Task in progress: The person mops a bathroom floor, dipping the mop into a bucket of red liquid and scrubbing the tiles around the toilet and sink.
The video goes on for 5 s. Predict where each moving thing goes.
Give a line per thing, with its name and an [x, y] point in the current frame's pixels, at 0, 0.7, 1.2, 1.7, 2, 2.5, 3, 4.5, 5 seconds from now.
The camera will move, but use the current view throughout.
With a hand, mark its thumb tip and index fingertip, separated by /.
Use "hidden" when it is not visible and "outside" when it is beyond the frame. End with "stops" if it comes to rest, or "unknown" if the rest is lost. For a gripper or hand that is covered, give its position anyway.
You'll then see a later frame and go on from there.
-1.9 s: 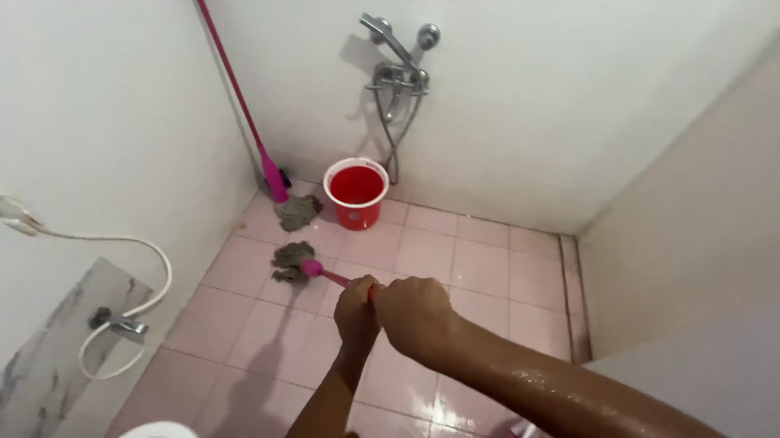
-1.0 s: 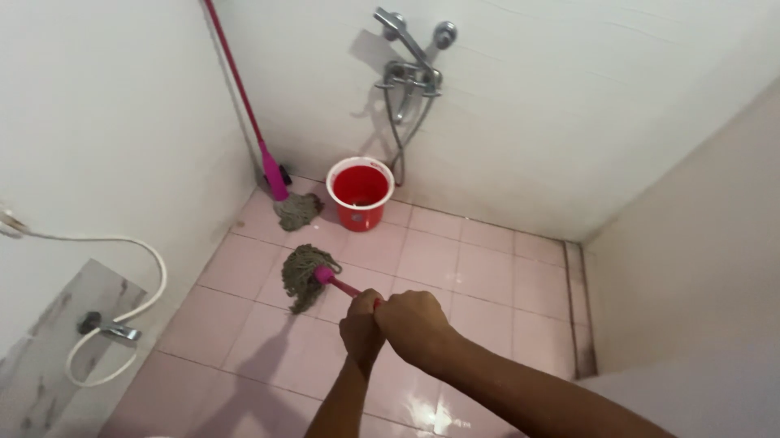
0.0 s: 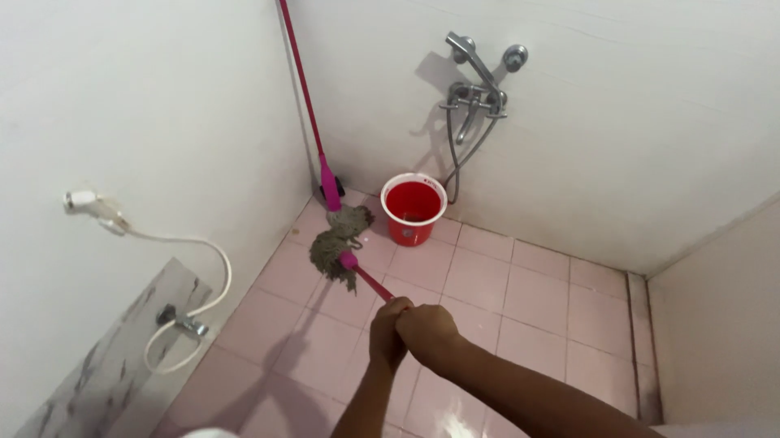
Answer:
pink-handled string mop: [349, 260] [342, 343] [281, 279] [261, 254] [274, 272] [336, 347] [344, 335] [281, 246] [322, 320]
left hand: [411, 313]/[410, 314] [428, 390]/[427, 387] [359, 339]/[366, 340] [351, 314]/[352, 318] [374, 345]/[372, 347] [411, 393]/[394, 384] [416, 366]/[414, 372] [338, 299]/[344, 295] [424, 350]/[432, 363]
right hand: [422, 338]/[421, 333] [450, 422]/[445, 416] [379, 360]/[378, 356] [359, 333]/[357, 324] [390, 372]/[383, 350] [484, 437]/[459, 391] [453, 429]/[448, 412] [344, 342]/[340, 325] [474, 387]/[462, 374]

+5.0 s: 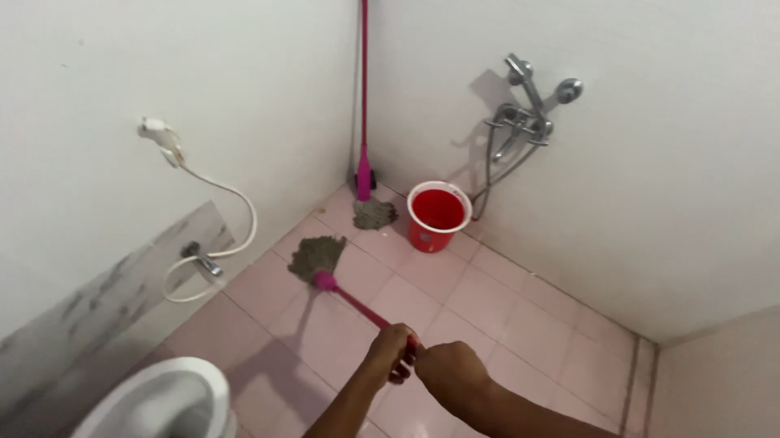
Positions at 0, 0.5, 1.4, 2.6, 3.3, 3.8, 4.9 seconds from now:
pink-handled string mop: [325, 282] [342, 307] [283, 229] [325, 279] [275, 240] [305, 250] [328, 215]
left hand: [411, 337]/[415, 351] [442, 357]/[434, 360] [360, 287]/[353, 295] [381, 328]/[379, 325] [360, 279]/[354, 284] [368, 283]/[376, 290] [381, 254]/[386, 262]
right hand: [447, 379]/[439, 366] [466, 381]/[463, 377] [371, 315]/[367, 296] [407, 353]/[400, 340] [375, 278]/[356, 271] [417, 302]/[410, 286] [414, 271]/[410, 263]

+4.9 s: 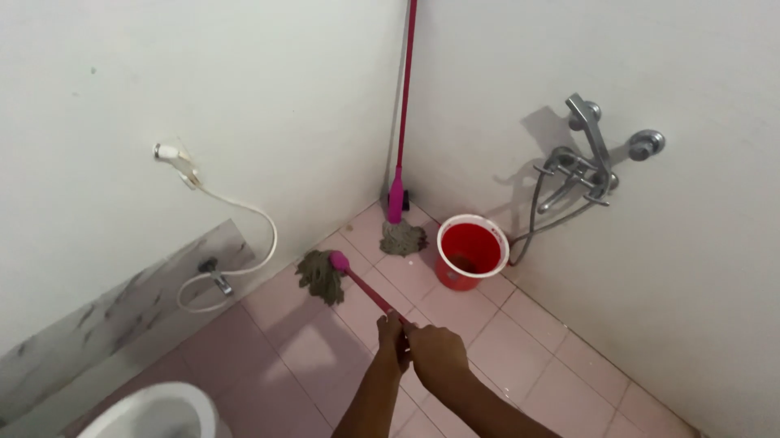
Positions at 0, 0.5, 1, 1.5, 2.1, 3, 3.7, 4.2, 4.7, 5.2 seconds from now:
pink-handled string mop: [339, 262] [322, 245] [326, 287] [354, 347] [307, 300] [339, 299] [416, 344] [346, 271] [320, 245] [345, 267]
left hand: [392, 311]/[398, 318] [375, 320]/[366, 312] [400, 318]/[385, 297] [437, 422]/[434, 405] [359, 359]/[361, 347] [423, 321]/[409, 300] [512, 362]/[516, 355] [418, 311]/[417, 302] [367, 258]/[364, 249] [412, 310]/[407, 312]
right hand: [420, 349]/[418, 336] [390, 298]/[391, 292] [460, 356]/[432, 330] outside [382, 402]/[383, 385] [460, 332]/[447, 312] [562, 406]/[546, 391] [427, 338]/[424, 327] [353, 259]/[352, 257] [427, 329]/[425, 329]

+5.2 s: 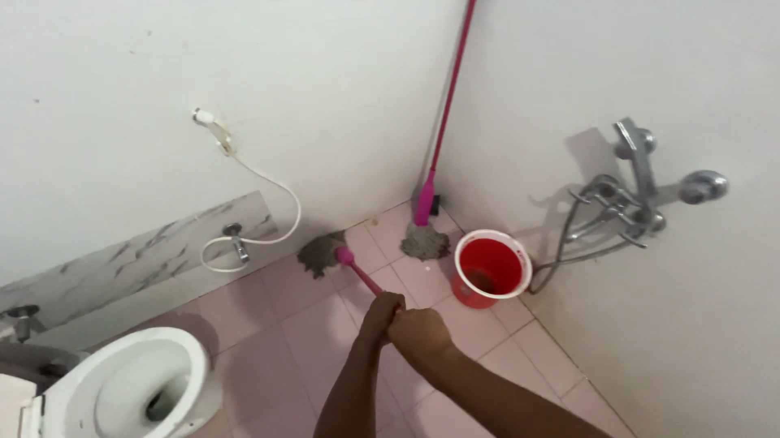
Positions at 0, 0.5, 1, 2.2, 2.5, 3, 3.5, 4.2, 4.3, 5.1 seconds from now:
pink-handled string mop: [345, 255] [369, 341] [355, 323] [304, 268] [335, 307] [402, 368] [389, 357] [324, 241] [325, 243] [408, 254]
left hand: [406, 313]/[401, 314] [457, 391]/[449, 384] [441, 355]/[434, 359] [372, 289]/[368, 283] [397, 321]/[390, 320] [443, 388]/[424, 361] outside [340, 342]/[331, 339] [339, 339]/[331, 336] [459, 283]/[451, 267]
right hand: [412, 336]/[410, 335] [493, 417]/[488, 414] [465, 378]/[465, 375] [352, 296]/[349, 296] [415, 360]/[416, 340] outside/[463, 435] outside [306, 387]/[311, 386] [300, 381]/[301, 376] [413, 323]/[419, 324]

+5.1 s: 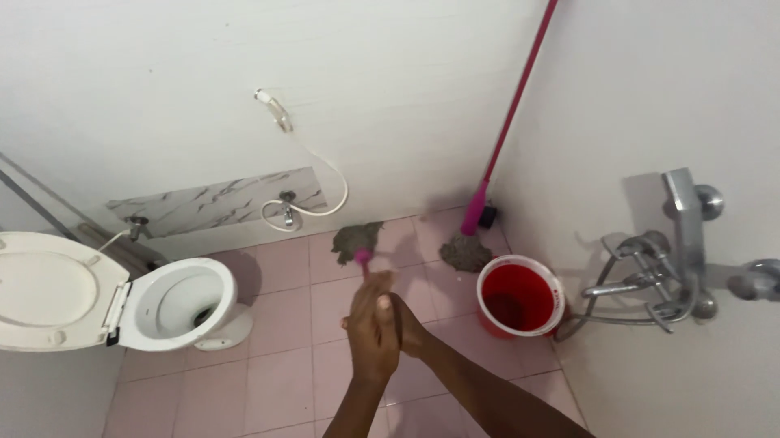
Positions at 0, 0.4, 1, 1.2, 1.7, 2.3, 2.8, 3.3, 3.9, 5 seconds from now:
pink-handled string mop: [362, 255] [358, 308] [357, 299] [331, 285] [238, 232] [247, 243] [335, 272] [333, 264] [242, 227] [305, 257]
left hand: [386, 297]/[394, 279] [416, 342]/[402, 319] [465, 346]/[463, 345] [430, 338]/[429, 338] [329, 288]/[307, 260] [337, 274]/[319, 248] [418, 269]/[408, 261] [408, 257]/[400, 250] [327, 240]/[315, 227] [399, 265]/[396, 262]
right hand: [355, 320]/[363, 323] [402, 357]/[418, 352] [493, 364]/[486, 353] [461, 357]/[449, 347] [302, 274]/[301, 272] [318, 268]/[320, 271] [427, 266]/[418, 259] [413, 253]/[403, 244] [318, 234]/[313, 227] [406, 259]/[412, 258]

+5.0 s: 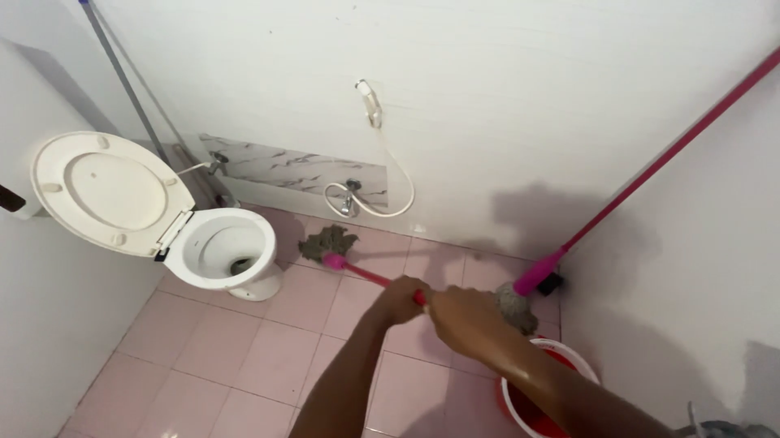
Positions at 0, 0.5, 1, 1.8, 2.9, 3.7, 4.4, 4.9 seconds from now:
pink-handled string mop: [335, 260] [338, 275] [283, 231] [267, 226] [325, 231] [253, 178] [280, 184] [335, 205]
left hand: [425, 305]/[423, 300] [434, 332]/[431, 324] [358, 270]/[354, 268] [345, 259]/[342, 255] [389, 274]/[402, 282] [337, 258]/[343, 264] [361, 281]/[363, 283] [427, 255]/[402, 231]
right hand: [431, 311]/[439, 311] [439, 331]/[441, 322] [353, 273]/[353, 271] [337, 271]/[336, 262] [429, 266]/[428, 284] [340, 236]/[344, 239] [390, 224]/[382, 213] [436, 244]/[427, 237]

